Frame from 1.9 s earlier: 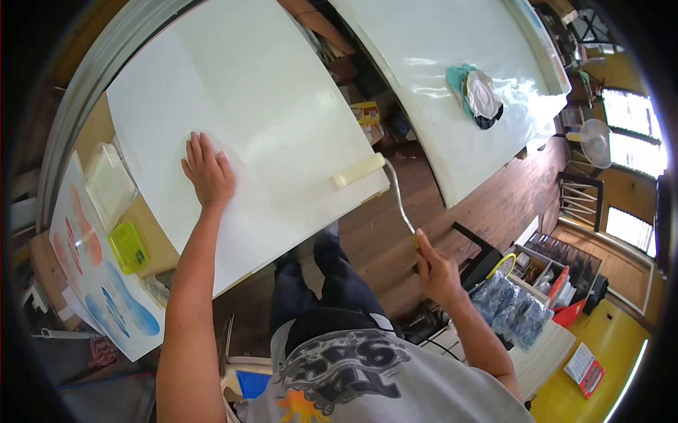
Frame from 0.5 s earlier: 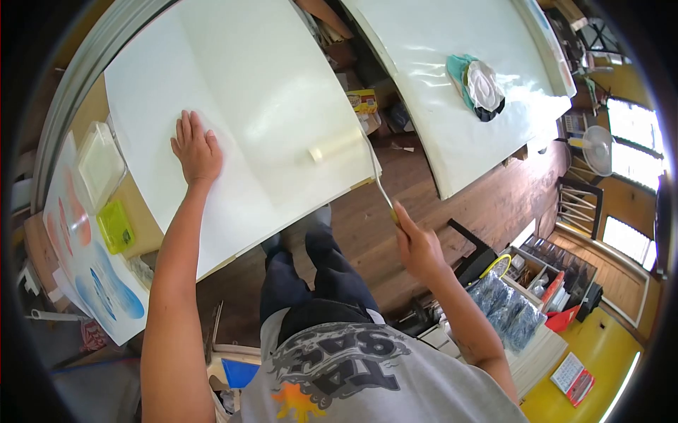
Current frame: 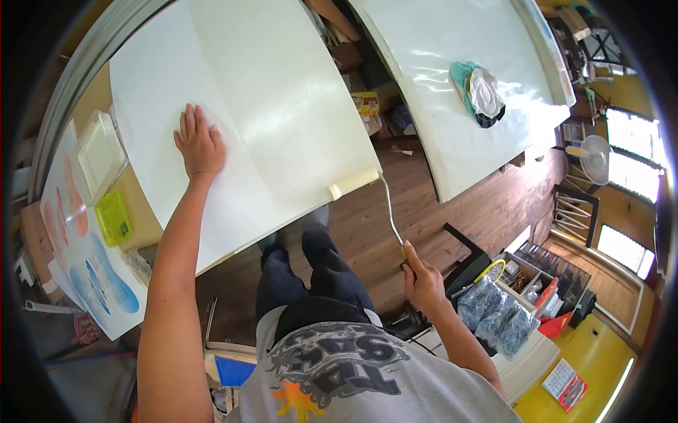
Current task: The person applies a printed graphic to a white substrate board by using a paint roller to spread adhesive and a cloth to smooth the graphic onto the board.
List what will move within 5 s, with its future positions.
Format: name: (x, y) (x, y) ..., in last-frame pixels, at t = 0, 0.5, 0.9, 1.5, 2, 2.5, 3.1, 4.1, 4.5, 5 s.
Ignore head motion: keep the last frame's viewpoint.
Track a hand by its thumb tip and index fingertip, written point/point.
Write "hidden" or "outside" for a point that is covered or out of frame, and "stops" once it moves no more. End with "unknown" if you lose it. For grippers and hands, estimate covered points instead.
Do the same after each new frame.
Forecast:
small paint roller with red handle: (355, 182) (300, 135) (327, 196) (292, 185) (285, 181) (317, 198) (331, 171) (186, 7) outside (255, 74)
right hand: (410, 269)/(410, 243) (367, 223)/(363, 195) (387, 280)/(386, 254) (356, 269)/(351, 241) (354, 271)/(348, 243) (376, 290)/(376, 264) (387, 271)/(387, 244) (229, 39)/(231, 24) (218, 12)/(222, 2) (303, 150)/(305, 120)

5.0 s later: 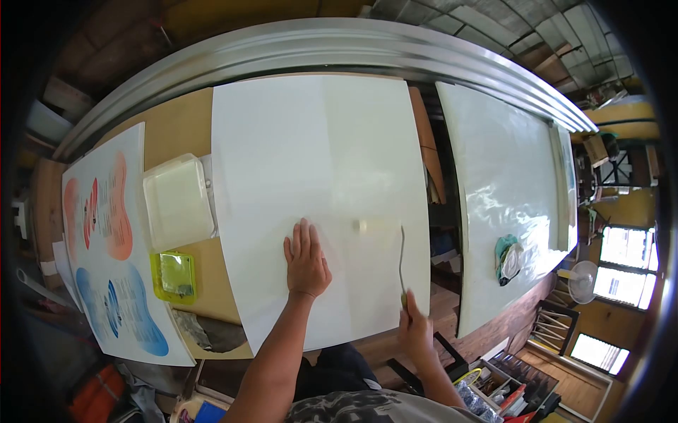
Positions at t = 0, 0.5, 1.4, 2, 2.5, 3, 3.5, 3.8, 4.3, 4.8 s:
small paint roller with red handle: (379, 225) (364, 79) (396, 98) (403, 83) (436, 283) (436, 318) (283, 334) (167, 282) (172, 275) (172, 275)
right hand: (405, 309)/(411, 288) (396, 136)/(395, 123) (428, 162)/(428, 148) (437, 139)/(436, 128) (451, 345)/(455, 327) (445, 370)/(449, 355) (364, 397)/(364, 386) (238, 352)/(227, 334) (361, 299)/(381, 287) (433, 268)/(431, 261)

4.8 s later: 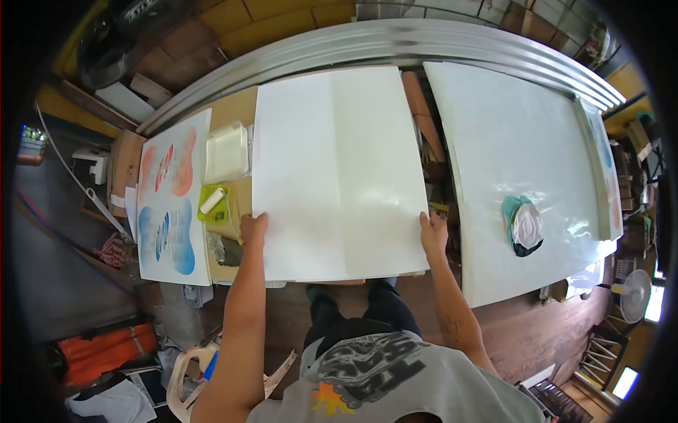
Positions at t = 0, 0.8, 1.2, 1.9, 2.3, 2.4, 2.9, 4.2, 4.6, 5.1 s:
white sheet with red and blue printed graphics: (339, 178) (337, 185) (354, 192) (430, 194) (447, 211) (460, 206) (488, 206) (494, 206) stops
teal, white and black cloth pad: (523, 225) (523, 225) (523, 225) (525, 219) (554, 225) (551, 230) (554, 242) (539, 190) (556, 169) (526, 180)
left hand: (263, 213)/(247, 217) (276, 230)/(296, 231) (293, 237)/(313, 236) (391, 236)/(395, 229) (421, 228)/(425, 221) (432, 219)/(434, 212) (457, 204)/(452, 187) (505, 269)/(502, 246) (505, 270)/(505, 247) (506, 269)/(507, 248)
right hand: (421, 212)/(426, 212) (385, 210)/(392, 206) (389, 220)/(392, 221) (523, 228)/(529, 220) (563, 226)/(559, 222) (567, 231)/(561, 224) (568, 250)/(567, 244) (541, 192)/(541, 189) (557, 160)/(557, 162) (526, 178)/(525, 178)

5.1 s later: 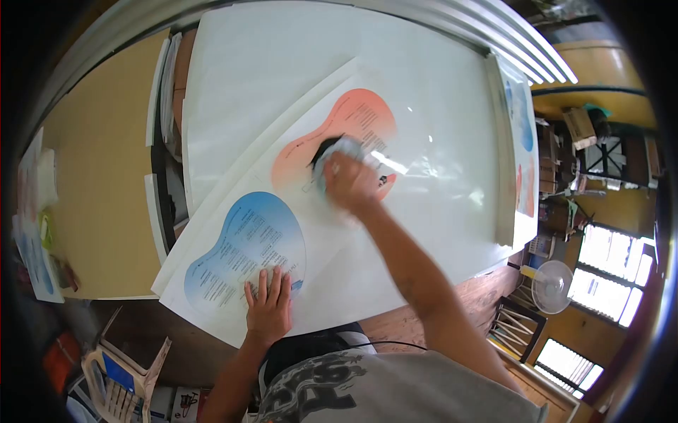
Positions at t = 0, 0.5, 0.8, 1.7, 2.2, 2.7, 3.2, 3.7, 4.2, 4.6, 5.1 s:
teal, white and black cloth pad: (339, 165) (366, 102) (328, 188) (281, 197) (285, 149) (320, 87) (345, 130) (311, 213) (303, 231) (284, 196) (303, 169)
right hand: (328, 166)/(329, 165) (364, 86)/(368, 91) (323, 186)/(322, 186) (281, 180)/(287, 178) (289, 137)/(297, 140) (314, 72)/(320, 76) (339, 134)/(343, 130) (306, 227)/(310, 227) (301, 231)/(300, 230) (276, 198)/(277, 199) (303, 159)/(305, 155)

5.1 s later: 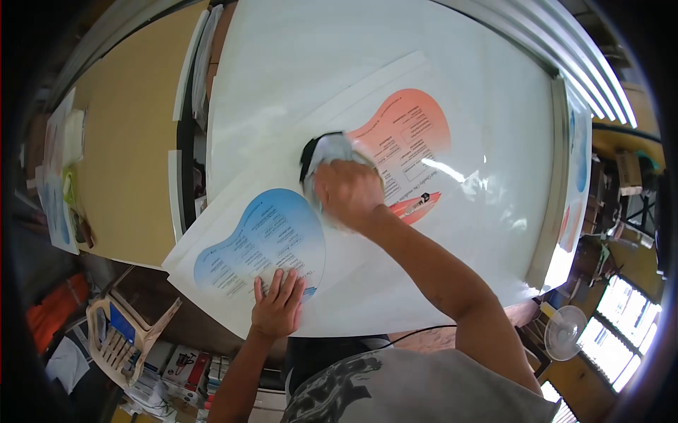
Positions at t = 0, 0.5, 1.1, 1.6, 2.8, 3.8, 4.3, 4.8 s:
white sheet with red and blue printed graphics: (323, 201) (323, 201) (323, 201) (311, 197) (321, 217) stops
teal, white and black cloth pad: (337, 174) (330, 264) (466, 263) (458, 311) (420, 299) (417, 197) (369, 194) (314, 208)
right hand: (341, 160)/(344, 156) (328, 253)/(331, 253) (484, 242)/(479, 245) (457, 314)/(469, 304) (409, 300)/(422, 296) (393, 207)/(399, 206) (354, 206)/(352, 199) (306, 206)/(308, 198)

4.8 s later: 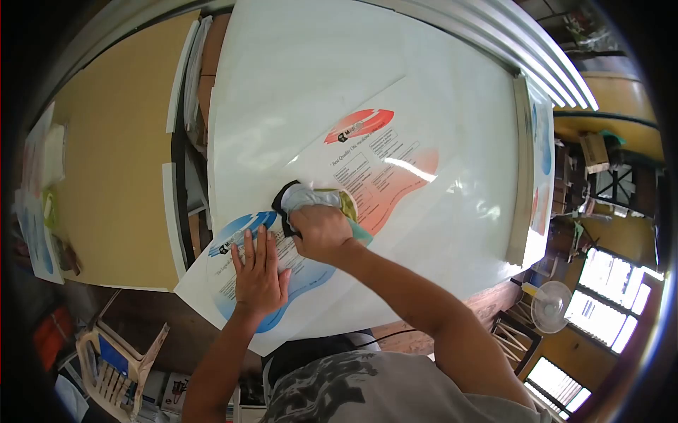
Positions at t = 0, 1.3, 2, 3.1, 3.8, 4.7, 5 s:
white sheet with red and blue printed graphics: (318, 220) (318, 220) (318, 220) (318, 220) (318, 220) (154, 148) (458, 47)
teal, white and black cloth pad: (317, 210) (415, 92) (391, 125) (337, 186) (465, 253) (377, 399) (391, 385)
right hand: (309, 209)/(310, 202) (404, 82)/(413, 87) (372, 123)/(373, 125) (318, 203)/(318, 200) (470, 231)/(461, 239) (390, 393)/(388, 394) (406, 379)/(405, 376)

